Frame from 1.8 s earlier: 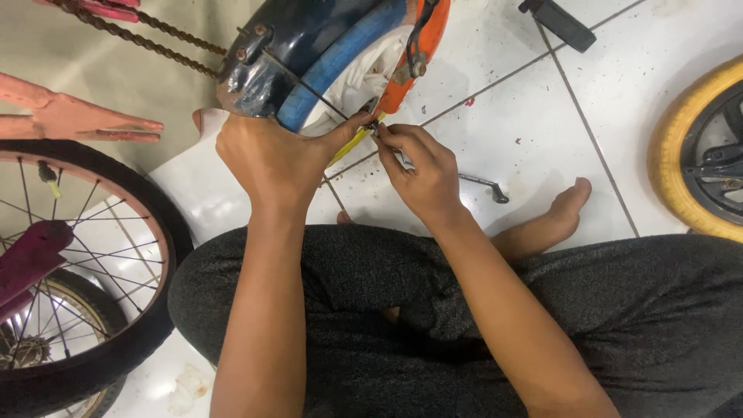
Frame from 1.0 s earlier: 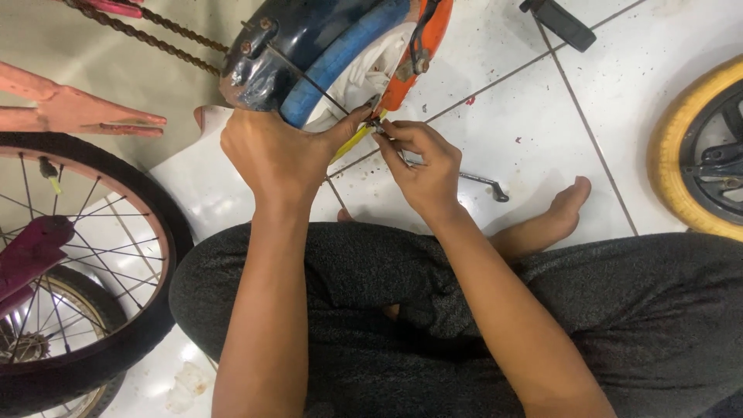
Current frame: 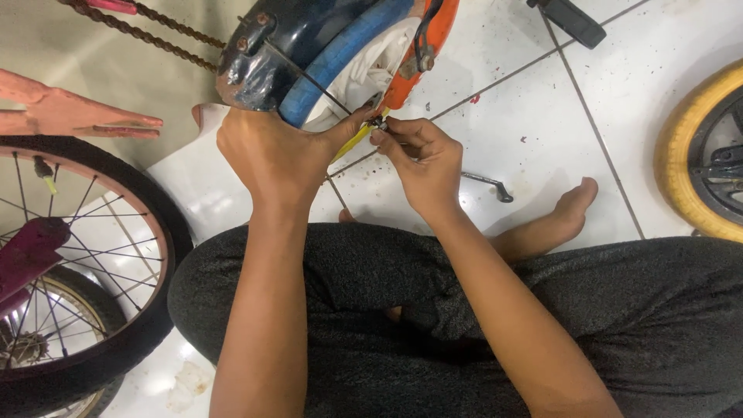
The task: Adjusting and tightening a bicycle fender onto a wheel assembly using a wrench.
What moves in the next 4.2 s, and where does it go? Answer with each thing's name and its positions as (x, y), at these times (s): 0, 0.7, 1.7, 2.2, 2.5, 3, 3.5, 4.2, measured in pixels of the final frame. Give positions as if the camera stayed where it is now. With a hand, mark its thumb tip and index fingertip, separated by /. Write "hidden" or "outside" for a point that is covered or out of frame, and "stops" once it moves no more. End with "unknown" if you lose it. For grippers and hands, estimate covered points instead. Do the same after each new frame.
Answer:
left hand: (363, 101)/(297, 100) (369, 103)/(284, 76) (363, 102)/(282, 87) (365, 105)/(274, 78) (364, 107)/(286, 78) (362, 106)/(291, 88) (367, 99)/(288, 82) (363, 104)/(309, 103)
right hand: (377, 140)/(384, 128) (395, 121)/(376, 150) (382, 136)/(380, 141) (393, 119)/(372, 147) (386, 125)/(374, 152) (394, 118)/(369, 151) (394, 110)/(371, 146) (394, 119)/(390, 133)

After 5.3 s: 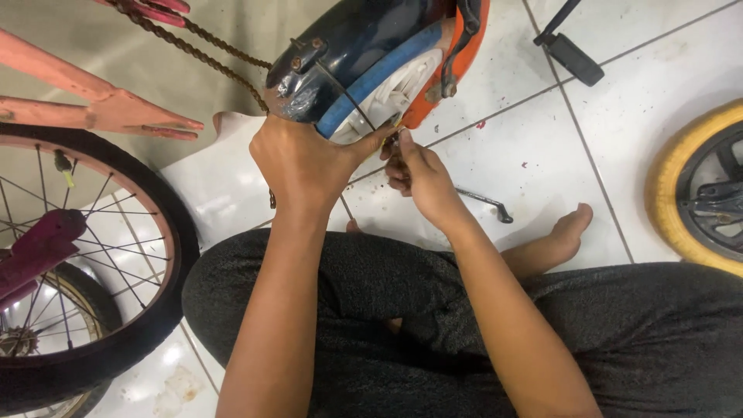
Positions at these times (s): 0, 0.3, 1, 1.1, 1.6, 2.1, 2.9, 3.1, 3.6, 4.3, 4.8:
child's bicycle with orange fork and dark fender: (378, 64) (369, 57) stops
metal ring wrench: (462, 192) (439, 182) (413, 169) (411, 167) (384, 195) (461, 154) (420, 152) (417, 165) (420, 154) (415, 167) (423, 172)
left hand: (380, 119)/(329, 111) (383, 117)/(323, 109) (383, 116)/(321, 99) (379, 117)/(320, 95) (381, 114)/(318, 98) (381, 116)/(318, 106) (385, 129)/(313, 104) (387, 126)/(309, 101) (389, 128)/(317, 106) (388, 125)/(313, 106) (382, 126)/(312, 115)
right hand: (407, 132)/(382, 163) (419, 200)/(438, 174) (419, 153)/(397, 170) (415, 150)/(396, 165) (405, 142)/(393, 166) (399, 147)/(407, 149) (393, 139)/(397, 151) (406, 150)/(402, 147) (401, 131)/(395, 169) (385, 145)/(391, 150) (396, 141)/(395, 147)

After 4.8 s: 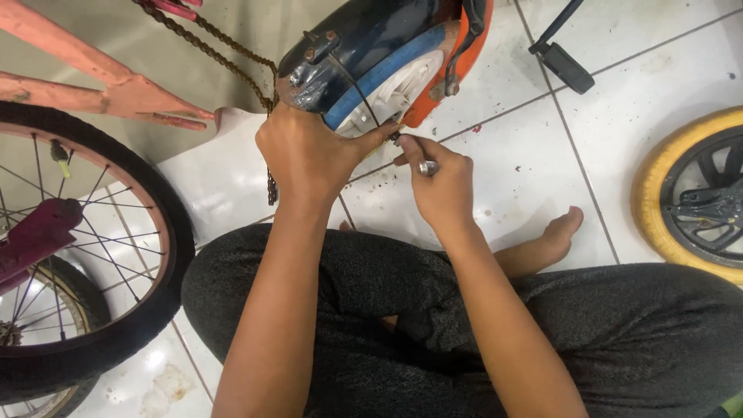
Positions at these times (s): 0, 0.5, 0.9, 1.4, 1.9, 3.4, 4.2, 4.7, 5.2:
child's bicycle with orange fork and dark fender: (383, 56) (391, 58) (390, 54) (391, 55) (385, 67) (411, 34) (456, 17) (459, 4) (482, 101)
metal ring wrench: (428, 168) (438, 161) (435, 156) (441, 171) (475, 195) (448, 188) (448, 188) (448, 188) hidden
left hand: (391, 123)/(325, 108) (400, 122)/(334, 108) (402, 127)/(336, 105) (403, 128)/(335, 97) (402, 117)/(321, 77) (410, 140)/(334, 102) (409, 176)/(338, 82) (412, 199)/(332, 96) (393, 195)/(374, 152)
right hand: (403, 138)/(401, 144) (403, 140)/(408, 139) (408, 136)/(411, 140) (415, 151)/(422, 147) (403, 178)/(420, 157) (462, 166)/(451, 148) outside outside/(500, 4) (517, 112)/(507, 121)

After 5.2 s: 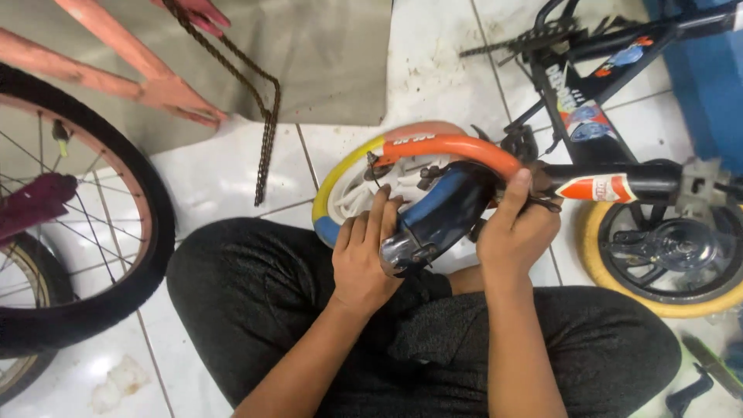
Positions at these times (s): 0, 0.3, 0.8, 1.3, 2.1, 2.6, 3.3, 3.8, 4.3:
child's bicycle with orange fork and dark fender: (493, 159) (492, 179) (497, 191) (502, 193) (506, 201) (501, 203) stops
left hand: (409, 226)/(399, 189) (412, 244)/(407, 202) (386, 259)/(412, 208) (373, 165)/(369, 154) (380, 134)/(368, 175) (382, 144)/(369, 180) (383, 172)/(382, 168) (388, 169)/(374, 151) (380, 167)/(381, 155)
right hand: (522, 174)/(509, 176) (519, 199)/(514, 188) (514, 205)/(514, 201) (515, 210)/(511, 209) (518, 219)/(508, 211) (514, 220)/(509, 212) (511, 222)/(516, 211) (440, 263)/(475, 236) (410, 211)/(404, 187)

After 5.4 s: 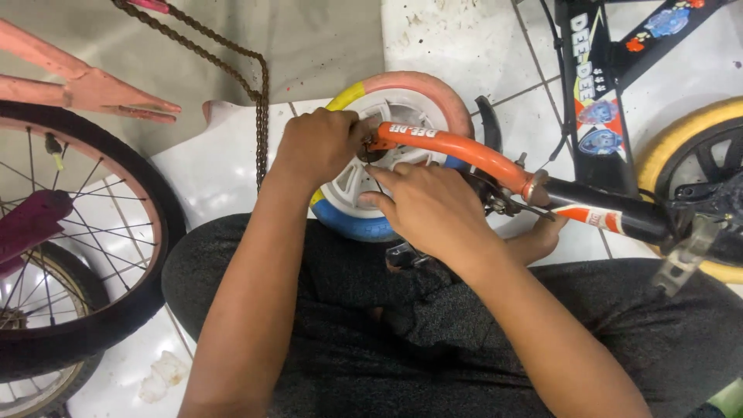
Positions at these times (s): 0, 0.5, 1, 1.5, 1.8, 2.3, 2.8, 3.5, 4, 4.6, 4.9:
left hand: (359, 129)/(350, 134) (363, 138)/(347, 143) (354, 140)/(348, 137) (355, 133)/(345, 135) (355, 139)/(356, 132) (369, 126)/(341, 139) (349, 134)/(346, 134) (355, 129)/(351, 120) (362, 111)/(345, 123) (359, 145)/(362, 135) (357, 138)/(347, 134)

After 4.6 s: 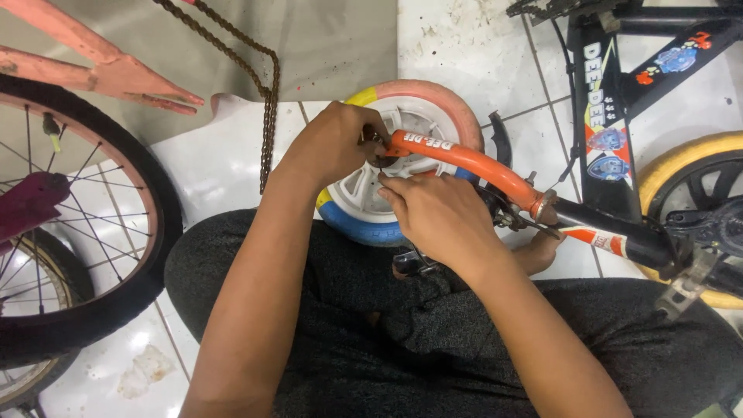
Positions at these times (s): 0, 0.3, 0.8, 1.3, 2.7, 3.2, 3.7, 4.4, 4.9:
small metal axle nut: (378, 145) (380, 148) (376, 149) (379, 147) (370, 120) (399, 124) (444, 142) (371, 117) (380, 140)
left hand: (380, 150)/(383, 140) (377, 143)/(366, 138) (382, 138)/(370, 112) (377, 144)/(367, 139) (373, 113)/(356, 132) (395, 108)/(383, 167) (422, 128)/(430, 106) (363, 123)/(365, 114) (363, 143)/(370, 134)
right hand: (391, 192)/(387, 186) (390, 193)/(388, 185) (392, 193)/(389, 185) (393, 193)/(388, 185) (395, 198)/(389, 185) (430, 155)/(406, 124) (454, 149)/(433, 107) (438, 150)/(420, 121) (455, 154)/(432, 118)

